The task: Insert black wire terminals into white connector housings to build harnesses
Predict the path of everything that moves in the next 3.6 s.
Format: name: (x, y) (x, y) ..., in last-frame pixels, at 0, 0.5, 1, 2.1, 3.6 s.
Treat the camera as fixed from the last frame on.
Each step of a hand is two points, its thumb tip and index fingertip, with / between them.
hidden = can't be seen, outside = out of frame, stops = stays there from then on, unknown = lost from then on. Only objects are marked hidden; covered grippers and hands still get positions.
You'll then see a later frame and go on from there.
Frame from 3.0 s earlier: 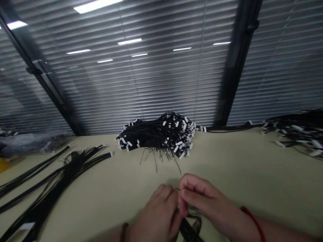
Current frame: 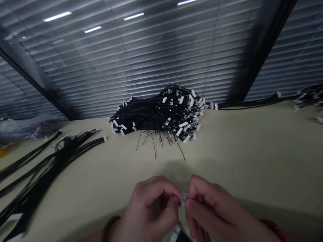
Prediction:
black wire harness with white connectors: (182, 227) (183, 232) (184, 233) (186, 226) outside
left hand: (174, 195)/(183, 205) (175, 202)/(183, 208) (177, 205)/(182, 213) (175, 211)/(180, 220) outside
right hand: (184, 201)/(190, 215) (186, 208)/(193, 221) (187, 210)/(190, 219) (190, 219)/(193, 229) (193, 169)/(196, 169)

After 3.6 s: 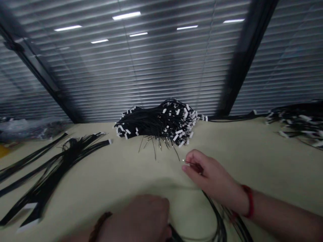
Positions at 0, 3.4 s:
black wire harness with white connectors: (215, 218) (182, 202)
left hand: (164, 222)/(164, 228) (167, 173)/(169, 166)
right hand: (185, 166)/(188, 167) (209, 189)/(210, 199)

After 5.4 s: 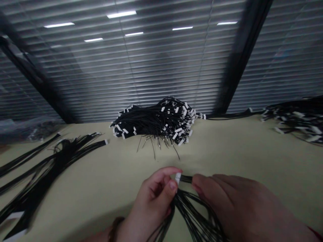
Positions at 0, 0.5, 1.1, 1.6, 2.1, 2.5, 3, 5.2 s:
black wire harness with white connectors: (186, 203) (185, 196) (188, 198) (187, 199) (193, 206) (189, 214) (189, 214) (189, 197)
left hand: (179, 180)/(181, 175) (173, 174)/(175, 170) (179, 181)/(181, 177) (173, 173)/(174, 169) (175, 182)/(179, 176) (178, 194)/(185, 186) (179, 196)/(184, 186) (173, 174)/(173, 167)

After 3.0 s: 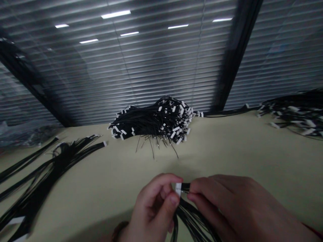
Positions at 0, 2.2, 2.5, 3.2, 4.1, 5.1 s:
black wire harness with white connectors: (187, 212) (187, 195) (185, 200) (184, 204) (186, 212) (185, 193)
left hand: (177, 194)/(182, 184) (171, 173)/(171, 166) (170, 177)/(171, 169) (170, 184)/(173, 175) (178, 196)/(184, 188) (172, 177)/(172, 171)

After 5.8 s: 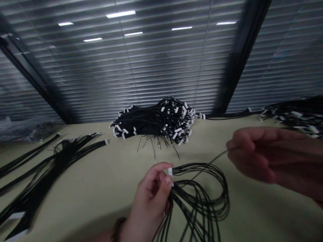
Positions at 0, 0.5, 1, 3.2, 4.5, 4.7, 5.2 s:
black wire harness with white connectors: (189, 194) (193, 200) (189, 209) (186, 192) (187, 201) (188, 206) (188, 209)
left hand: (170, 175)/(172, 169) (174, 182)/(177, 175) (177, 193)/(183, 185) (174, 175)/(173, 168) (172, 180)/(173, 174) (177, 190)/(180, 182) (177, 193)/(182, 185)
right hand: (247, 147)/(238, 160) (277, 124)/(238, 138) (201, 196)/(204, 208) (203, 214)/(198, 228) (208, 193)/(208, 202) (200, 206)/(199, 200) unknown

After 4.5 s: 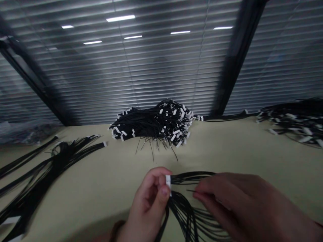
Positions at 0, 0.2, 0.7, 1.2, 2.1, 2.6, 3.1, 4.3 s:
black wire harness with white connectors: (184, 203) (184, 208) (184, 211) (185, 203) (187, 198) (190, 198) (187, 204) (188, 217)
left hand: (169, 182)/(171, 176) (174, 192)/(177, 184) (174, 195)/(179, 187) (175, 186)/(176, 180) (175, 186)/(175, 180) (173, 180)/(172, 174) (171, 188)/(173, 181) (179, 201)/(185, 197)
right hand: (204, 195)/(204, 204) (196, 207)/(195, 202) unknown

